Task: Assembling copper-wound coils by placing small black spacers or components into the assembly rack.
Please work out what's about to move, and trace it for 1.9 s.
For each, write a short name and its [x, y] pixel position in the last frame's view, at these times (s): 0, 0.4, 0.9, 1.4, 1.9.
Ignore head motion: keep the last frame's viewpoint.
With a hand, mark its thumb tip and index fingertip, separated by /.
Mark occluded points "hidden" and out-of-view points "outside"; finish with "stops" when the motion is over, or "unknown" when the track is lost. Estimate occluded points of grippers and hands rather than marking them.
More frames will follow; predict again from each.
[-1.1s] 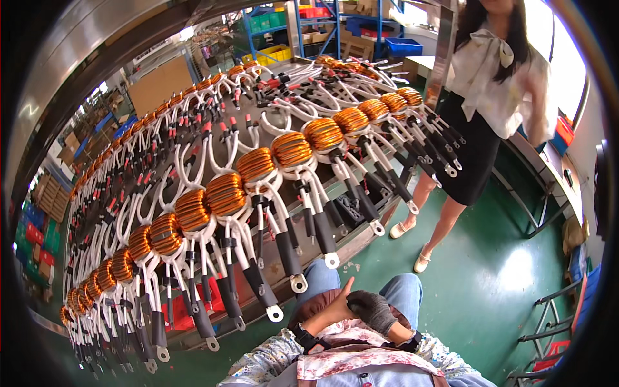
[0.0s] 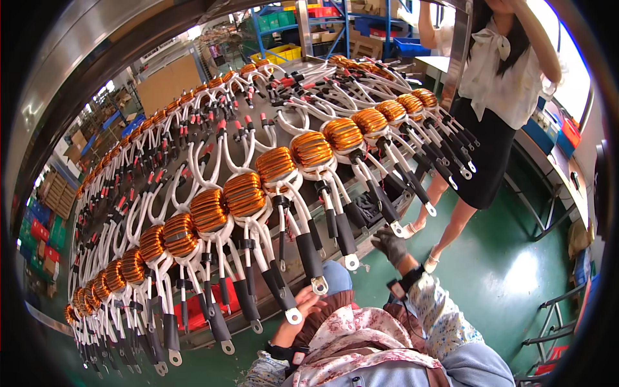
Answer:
left hand: [318, 296]/[321, 286] [328, 303]/[322, 286] [349, 300]/[353, 292] [347, 295]/[355, 294] [348, 293]/[357, 292]
right hand: [382, 234]/[380, 231] [449, 298]/[449, 293] [422, 357]/[422, 354] [425, 299]/[431, 295] [434, 303]/[436, 301]

